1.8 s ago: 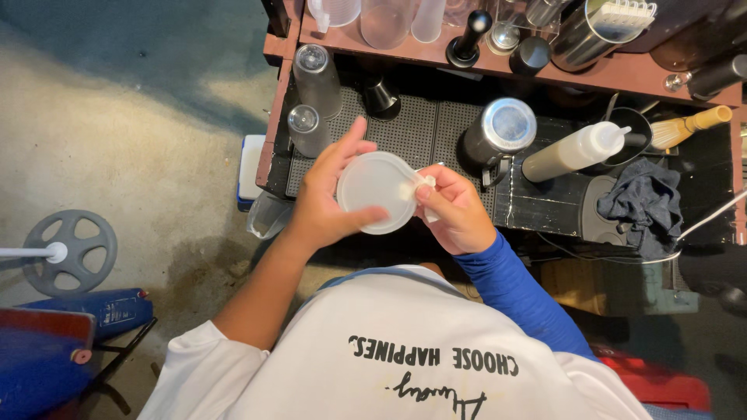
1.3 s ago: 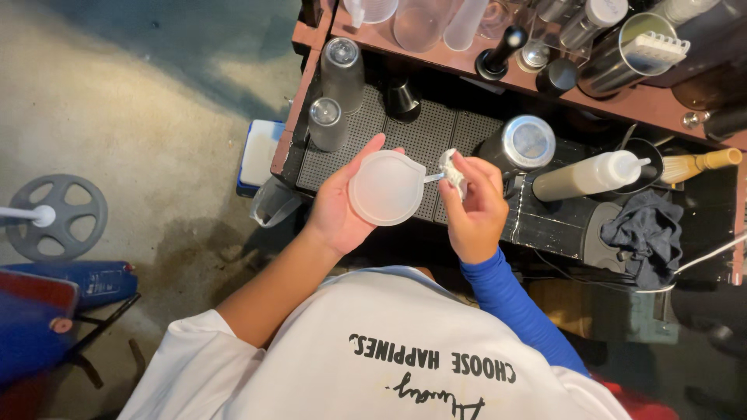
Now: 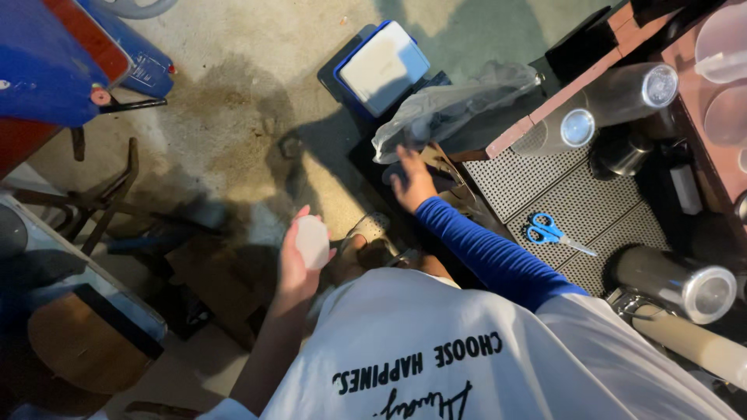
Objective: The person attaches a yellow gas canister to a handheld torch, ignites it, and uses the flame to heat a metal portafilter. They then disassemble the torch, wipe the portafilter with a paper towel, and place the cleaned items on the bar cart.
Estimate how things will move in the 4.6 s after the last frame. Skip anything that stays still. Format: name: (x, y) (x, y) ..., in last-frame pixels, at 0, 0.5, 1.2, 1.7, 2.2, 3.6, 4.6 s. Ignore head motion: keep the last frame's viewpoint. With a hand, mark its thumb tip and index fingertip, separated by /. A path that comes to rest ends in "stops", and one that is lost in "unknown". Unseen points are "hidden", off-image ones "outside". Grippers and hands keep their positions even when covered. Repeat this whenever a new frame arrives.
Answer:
round translucent plastic lid: (312, 241) (389, 214) (528, 197) (496, 197) stops
blue-handled scissors: (556, 236) (556, 236) (530, 284) outside outside (456, 338) hidden
left hand: (295, 224)/(308, 208) (396, 221)/(410, 203) (545, 244)/(572, 211) (546, 268)/(568, 251) (552, 280)/(577, 259) (547, 281)/(569, 264) (547, 285)/(572, 265)
right hand: (393, 179)/(398, 154) (421, 260)/(418, 252) (548, 326)/(564, 320) outside outside (476, 350)/(474, 344) (575, 341)/(577, 348)

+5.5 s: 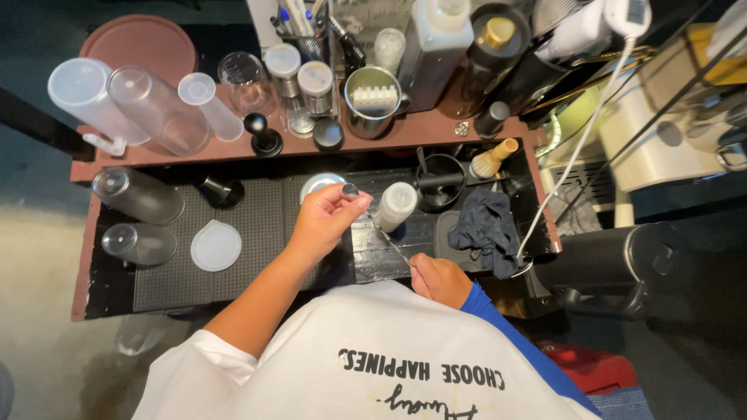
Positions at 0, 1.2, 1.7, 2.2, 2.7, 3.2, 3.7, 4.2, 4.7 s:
long twisted metal bar spoon: (391, 243) (415, 226) (305, 206) (259, 208) (275, 207) (316, 206) (502, 228) (670, 60) hidden
stainless steel pitcher with handle: (321, 192) (300, 211) (174, 264) (169, 260) (171, 253) (138, 276) stops
left hand: (364, 204)/(367, 200) (294, 244)/(301, 243) (162, 302)/(171, 306) (161, 297)/(170, 306) (163, 295)/(162, 298) (206, 212)/(212, 202) (401, 211)/(404, 206) (377, 222)/(380, 218) (245, 243)/(230, 233)
right hand: (413, 270)/(415, 265) (446, 250)/(449, 249) (332, 242)/(330, 242) (262, 242)/(263, 244) (277, 243)/(280, 249) (333, 255)/(332, 259) (673, 279)/(660, 273) outside (659, 28)/(647, 30)

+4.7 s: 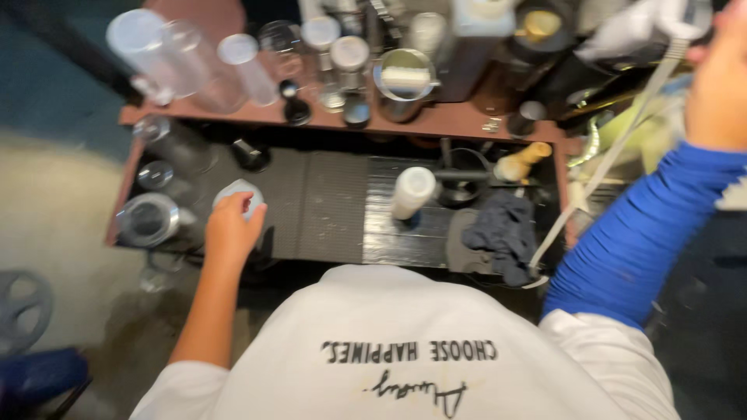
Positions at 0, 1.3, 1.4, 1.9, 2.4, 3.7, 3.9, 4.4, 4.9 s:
round translucent plastic lid: (238, 199) (400, 233) (390, 231) (295, 180) (149, 37) (148, 50) stops
black coffee tamper: (293, 104) (293, 104) (293, 104) (293, 104) (293, 104) (293, 104) (293, 104) (298, 118) (354, 196)
left hand: (265, 208)/(252, 197) (397, 216)/(404, 216) (386, 218)/(386, 217) (292, 196)/(269, 156) (171, 56)/(129, 11) (344, 170)/(332, 150) (291, 131)/(276, 122) (312, 129)/(294, 126) (362, 202)/(354, 189)
right hand: (724, 43)/(711, 44) (413, 233)/(420, 198) (412, 225)/(413, 214) (300, 224)/(298, 208) (366, 259)/(366, 245) (429, 243)/(457, 172) (445, 248)/(475, 185) (448, 247)/(476, 192) (519, 236)/(522, 227)

